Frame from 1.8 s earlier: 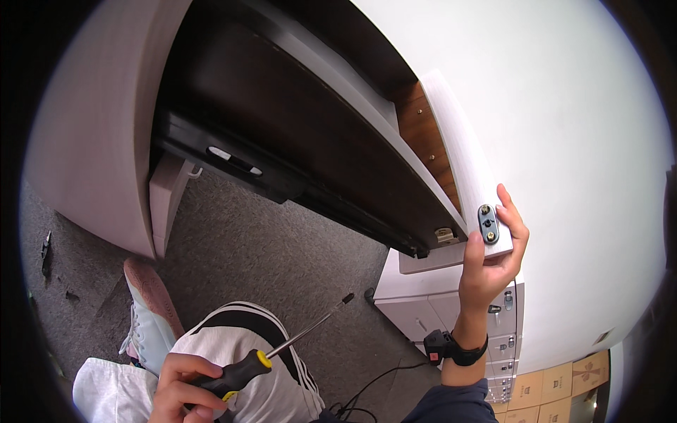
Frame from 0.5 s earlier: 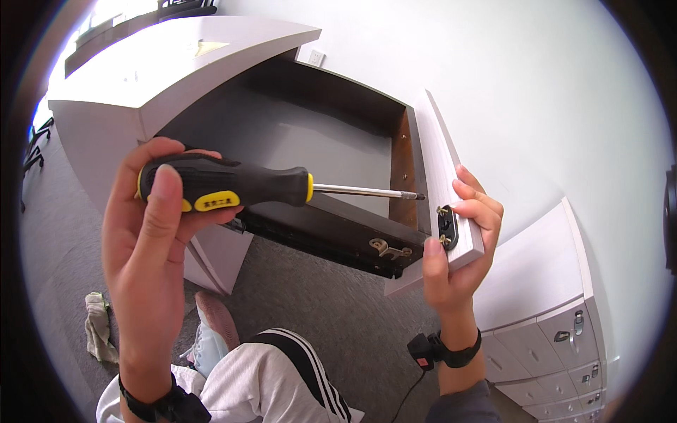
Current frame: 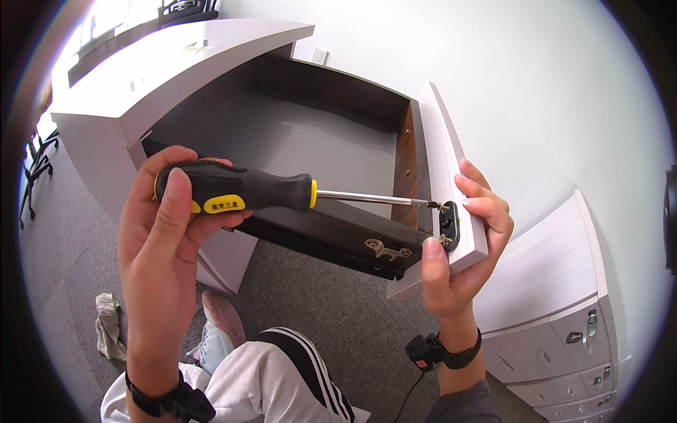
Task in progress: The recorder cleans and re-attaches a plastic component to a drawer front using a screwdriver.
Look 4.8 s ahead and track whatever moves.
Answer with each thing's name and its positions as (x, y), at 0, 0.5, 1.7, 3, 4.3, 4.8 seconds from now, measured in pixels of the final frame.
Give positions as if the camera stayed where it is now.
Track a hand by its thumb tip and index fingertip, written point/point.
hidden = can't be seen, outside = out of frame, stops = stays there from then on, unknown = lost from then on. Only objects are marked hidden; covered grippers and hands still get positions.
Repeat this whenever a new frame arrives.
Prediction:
black and yellow screwdriver: (288, 192) (301, 173) (310, 165) (311, 168) (316, 153) (313, 164)
left hand: (167, 171)/(195, 156) (199, 130)/(210, 154) (189, 107)/(221, 131) (194, 131)/(224, 121) (193, 99)/(225, 103) (216, 124)/(214, 134)

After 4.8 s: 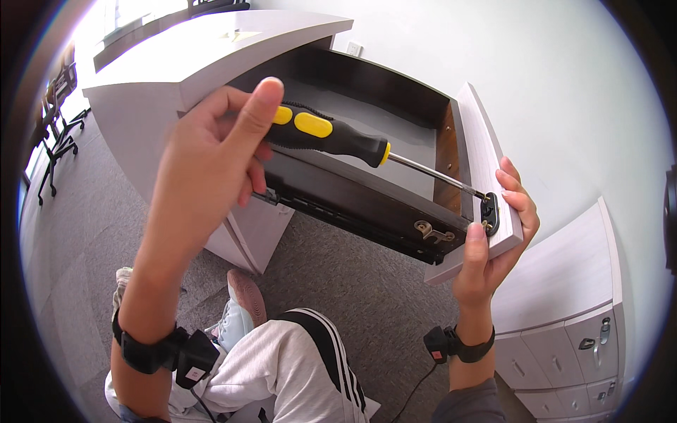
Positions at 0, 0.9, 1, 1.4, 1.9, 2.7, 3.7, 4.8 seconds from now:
black and yellow screwdriver: (360, 146) (368, 136) (366, 142) (376, 120) (372, 129) (376, 127) (379, 132) (371, 145)
left hand: (274, 101)/(265, 113) (315, 78)/(291, 107) (320, 88)/(289, 108) (331, 66)/(309, 83) (312, 80)/(306, 87) (313, 56)/(308, 100) (286, 76)/(281, 104) (302, 92)/(293, 122)
right hand: (471, 227)/(509, 195) (470, 228)/(509, 195) (470, 228)/(509, 195) (470, 225)/(510, 195) (469, 225)/(511, 194) (453, 226)/(513, 195) (455, 223)/(514, 194) (456, 238)/(493, 216)

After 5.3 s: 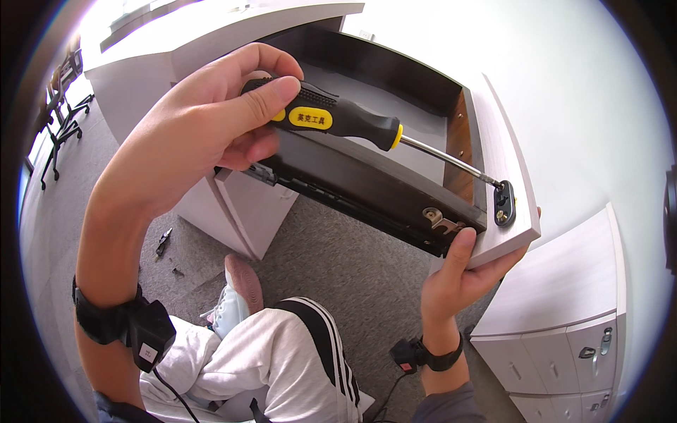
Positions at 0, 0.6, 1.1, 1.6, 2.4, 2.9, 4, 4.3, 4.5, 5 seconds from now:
black and yellow screwdriver: (372, 129) (372, 114) (364, 113) (367, 114) (369, 117) (374, 115) (334, 117) (347, 123) (364, 121) (373, 121)
left hand: (295, 51)/(292, 96) (302, 46)/(278, 88) (302, 48)/(278, 92) (304, 47)/(280, 92) (292, 36)/(279, 89) (273, 36)/(271, 97) (257, 49)/(254, 106) (268, 56)/(280, 86) (278, 43)/(287, 77) (279, 41)/(289, 79)
right hand: (464, 230)/(530, 216) (459, 232)/(530, 213) (482, 216)/(511, 160) (488, 221)/(522, 174) (489, 221)/(512, 196) (479, 213)/(532, 192) (448, 234)/(498, 207) (453, 236)/(498, 211) (457, 236)/(496, 216) (464, 236)/(491, 222)

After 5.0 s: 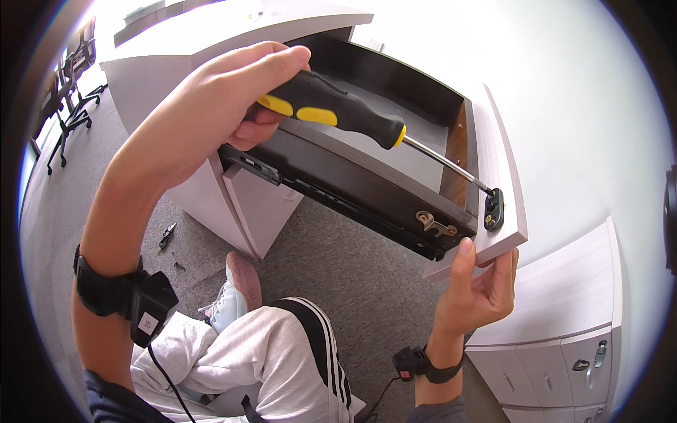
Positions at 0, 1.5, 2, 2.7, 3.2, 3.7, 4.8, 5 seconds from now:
black and yellow screwdriver: (377, 128) (339, 158) (336, 148) (355, 145) (358, 152) (369, 126) (372, 133) (366, 143)
left hand: (293, 50)/(300, 85) (244, 87)/(241, 137) (239, 84)/(247, 126) (262, 73)/(279, 108) (241, 85)/(278, 89) (224, 39)/(281, 48) (250, 73)/(286, 84) (256, 60)/(289, 84)
right hand: (460, 242)/(486, 230) (454, 240)/(487, 227) (456, 240)/(485, 231) (465, 240)/(486, 233) (470, 244)/(493, 231) (472, 245)/(495, 232) (474, 248)/(503, 232) (475, 247)/(500, 232)

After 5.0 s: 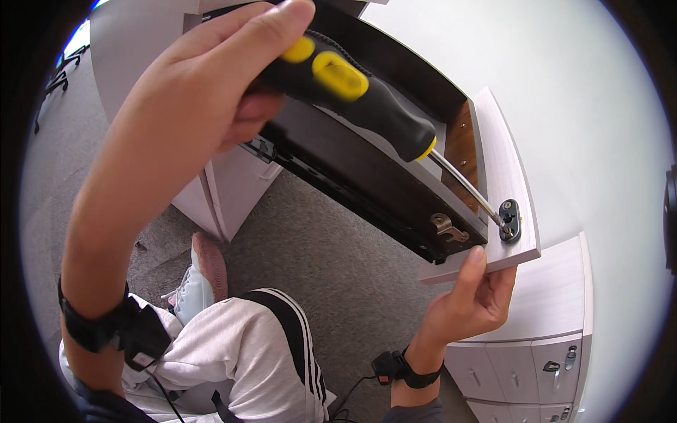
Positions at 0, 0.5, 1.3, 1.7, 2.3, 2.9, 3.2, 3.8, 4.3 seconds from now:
black and yellow screwdriver: (402, 129) (394, 138) (401, 136) (389, 147) (390, 141) (399, 131) (397, 138) (393, 147) (383, 146)
left hand: outside/(312, 42) (274, 51)/(275, 58) outside/(305, 16) (287, 41)/(280, 85) (266, 25)/(288, 58) (292, 16)/(304, 54) (341, 0)/(325, 61) (285, 127)/(316, 82) (265, 148)/(302, 76)

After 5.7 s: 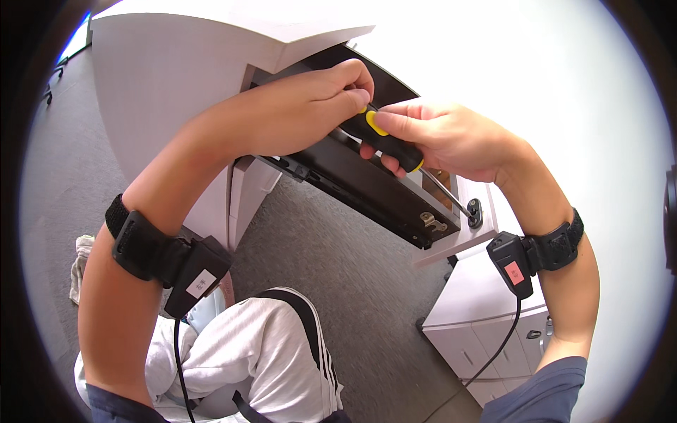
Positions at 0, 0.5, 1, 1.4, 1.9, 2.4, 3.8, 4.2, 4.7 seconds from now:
black and yellow screwdriver: (402, 151) (399, 130) (407, 132) (415, 146) (412, 150) (409, 150) (410, 150) (404, 152) (406, 145)
left hand: (365, 93)/(358, 99) (383, 72)/(348, 112) (377, 72)/(352, 106) (388, 85)/(364, 98) (395, 85)/(363, 99) (400, 91)/(371, 106) (392, 97)/(361, 107) (391, 97)/(358, 105) (390, 80)/(351, 111)
right hand: (372, 112)/(368, 148) (377, 143)/(393, 115) (385, 143)/(397, 128) (400, 136)/(401, 137) (397, 146)/(402, 148) (414, 159)/(409, 167) (406, 168)/(420, 154) (405, 152)/(405, 167) (408, 165)/(423, 150)

